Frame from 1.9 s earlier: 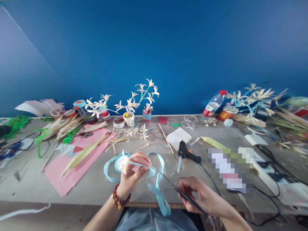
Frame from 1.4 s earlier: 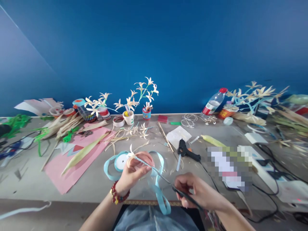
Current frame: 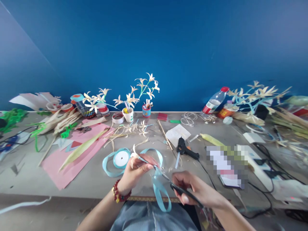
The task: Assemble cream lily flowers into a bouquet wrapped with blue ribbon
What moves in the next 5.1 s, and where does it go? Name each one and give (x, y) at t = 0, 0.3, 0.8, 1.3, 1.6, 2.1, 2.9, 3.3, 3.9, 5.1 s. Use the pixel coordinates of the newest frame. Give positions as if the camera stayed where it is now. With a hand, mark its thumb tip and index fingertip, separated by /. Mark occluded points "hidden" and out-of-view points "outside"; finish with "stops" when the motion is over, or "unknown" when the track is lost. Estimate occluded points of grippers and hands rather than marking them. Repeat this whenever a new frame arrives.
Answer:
left hand: (152, 165)/(154, 165) (152, 166)/(155, 166) (152, 166)/(155, 167) (153, 165)/(156, 167) (152, 165)/(156, 167) (152, 165)/(156, 166) (150, 163)/(158, 167) (153, 165)/(161, 167) (150, 161)/(159, 165) (149, 160)/(158, 169)
right hand: (182, 201)/(181, 193) (180, 201)/(183, 191) (184, 201)/(184, 192) (184, 202)/(186, 192) (187, 201)/(186, 191) (186, 200)/(186, 191) (185, 202)/(187, 192) (188, 202)/(187, 193) (185, 200)/(189, 189) (186, 201)/(189, 192)

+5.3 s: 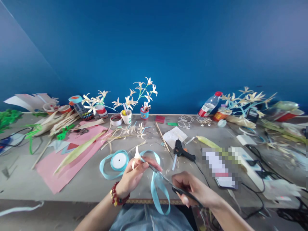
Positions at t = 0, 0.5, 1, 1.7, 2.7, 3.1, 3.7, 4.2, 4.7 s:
cream lily with blue-wrapped stem: (140, 157) (140, 158) (140, 159) (140, 159) (141, 159) (141, 159) (143, 158) (143, 156) (138, 146)
black-handled scissors: (172, 185) (173, 186) (173, 186) (172, 185) (172, 185) (172, 185) (172, 185) (170, 187) (162, 165)
light blue ribbon: (154, 180) (155, 180) (155, 180) (155, 180) (155, 179) (155, 179) (155, 179) (153, 179) (153, 171)
left hand: (147, 162)/(156, 169) (147, 163)/(158, 167) (148, 165)/(159, 167) (147, 164)/(156, 165) (147, 162)/(159, 163) (147, 163)/(160, 164) (148, 163)/(160, 163) (144, 156)/(158, 159) (138, 144)/(145, 146)
right hand: (183, 202)/(184, 194) (182, 202)/(184, 193) (183, 204)/(184, 196) (182, 200)/(186, 192) (182, 199)/(186, 191) (181, 198)/(184, 192) (181, 199)/(184, 192) (179, 205)/(180, 193) (164, 169)/(169, 169)

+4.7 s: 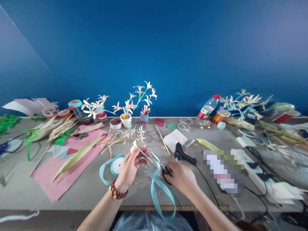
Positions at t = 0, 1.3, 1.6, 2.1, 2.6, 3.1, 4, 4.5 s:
cream lily with blue-wrapped stem: (139, 151) (145, 148) (145, 148) (145, 148) (140, 144) (135, 143) (142, 142) (142, 141)
black hot glue gun: (182, 154) (182, 151) (182, 151) (187, 147) (194, 143) (181, 156) (179, 165) (182, 165)
left hand: (139, 149)/(146, 150) (150, 153)/(152, 150) (150, 153)/(152, 152) (151, 152)/(152, 152) (147, 148)/(147, 146) (143, 145)/(142, 144) (149, 144)/(146, 146) (152, 144)/(150, 146)
right hand: (165, 174)/(171, 174) (187, 159)/(184, 155) (188, 159)/(186, 155) (188, 150)/(189, 149) (195, 145)/(185, 150) (183, 159)/(173, 164) (174, 172)/(171, 169) (176, 170)/(173, 167)

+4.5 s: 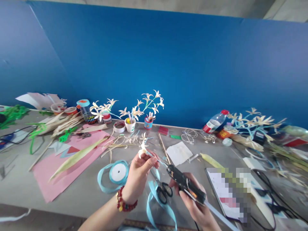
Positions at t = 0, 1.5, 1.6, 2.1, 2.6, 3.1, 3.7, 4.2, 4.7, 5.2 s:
cream lily with blue-wrapped stem: (146, 152) (145, 151) (145, 151) (142, 151) (139, 151) (146, 154) (135, 153) (147, 151) (144, 151) (147, 157)
black hot glue gun: (186, 184) (179, 196) (180, 196) (180, 190) (183, 167) (186, 167) stops
wooden stick: (165, 149) (165, 149) (165, 149) (165, 149) (165, 149) (165, 149) (165, 149) (166, 149) (168, 148) (155, 157)
left hand: (156, 157)/(154, 158) (152, 154)/(152, 156) (152, 154)/(151, 155) (149, 153)/(148, 154) (147, 154)/(145, 154) (154, 160)/(151, 160) (143, 156)/(141, 156) (152, 156)/(151, 157) (150, 155)/(148, 156) (155, 162)/(153, 163)
right hand: (179, 188)/(175, 183) (192, 204)/(178, 187) (190, 201)/(179, 188) (183, 193)/(180, 186) (189, 174)/(187, 168) (169, 177)/(169, 173) (169, 183)/(168, 185) (170, 162)/(171, 163) (182, 167)/(182, 168) (160, 178)/(159, 177)

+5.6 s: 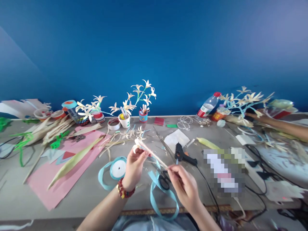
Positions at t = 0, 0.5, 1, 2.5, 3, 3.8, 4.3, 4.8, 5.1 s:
cream lily with blue-wrapped stem: (140, 147) (139, 149) (139, 150) (137, 153) (138, 155) (139, 155) (141, 160) (141, 160) (141, 157)
wooden stick: (154, 156) (151, 154) (151, 152) (151, 154) (157, 149) (164, 142) (161, 143) (161, 142) (172, 138)
left hand: (148, 150)/(146, 151) (147, 153)/(146, 153) (148, 153)/(148, 153) (147, 156)/(146, 155) (148, 157)/(148, 157) (149, 157)/(149, 157) (151, 162)/(152, 163) stops
right hand: (171, 172)/(169, 175) (167, 171)/(166, 174) (167, 169)/(167, 175) (168, 172)/(167, 178) (171, 168)/(170, 175) (173, 164)/(170, 170) (160, 164)/(162, 169) (164, 163)/(165, 166) (168, 160)/(169, 166)

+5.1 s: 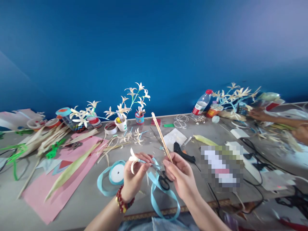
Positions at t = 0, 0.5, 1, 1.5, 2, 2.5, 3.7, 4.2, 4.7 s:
cream lily with blue-wrapped stem: (138, 160) (136, 155) (136, 156) (136, 156) (116, 146) (142, 141) (140, 140) stops
black-handled scissors: (163, 179) (163, 179) (163, 179) (163, 179) (163, 179) (163, 179) (165, 182) (162, 183) (177, 178)
wooden stick: (162, 138) (156, 144) (155, 145) (155, 146) (171, 138) (167, 150) (159, 162) (161, 165) (180, 159)
left hand: (149, 162)/(149, 163) (147, 158)/(145, 160) (147, 159)/(146, 161) (146, 158)/(144, 159) (124, 148)/(122, 149) (145, 148)/(144, 150) (150, 169)/(153, 166) (133, 165)/(139, 163) (150, 179)/(155, 176)
right hand: (164, 160)/(166, 166) (158, 166)/(161, 165) (159, 164)/(161, 169) (158, 166)/(160, 167) (176, 154)/(178, 163) (176, 161)/(175, 165) (169, 175)/(171, 177) (169, 184)/(173, 182) (181, 179)/(186, 177)

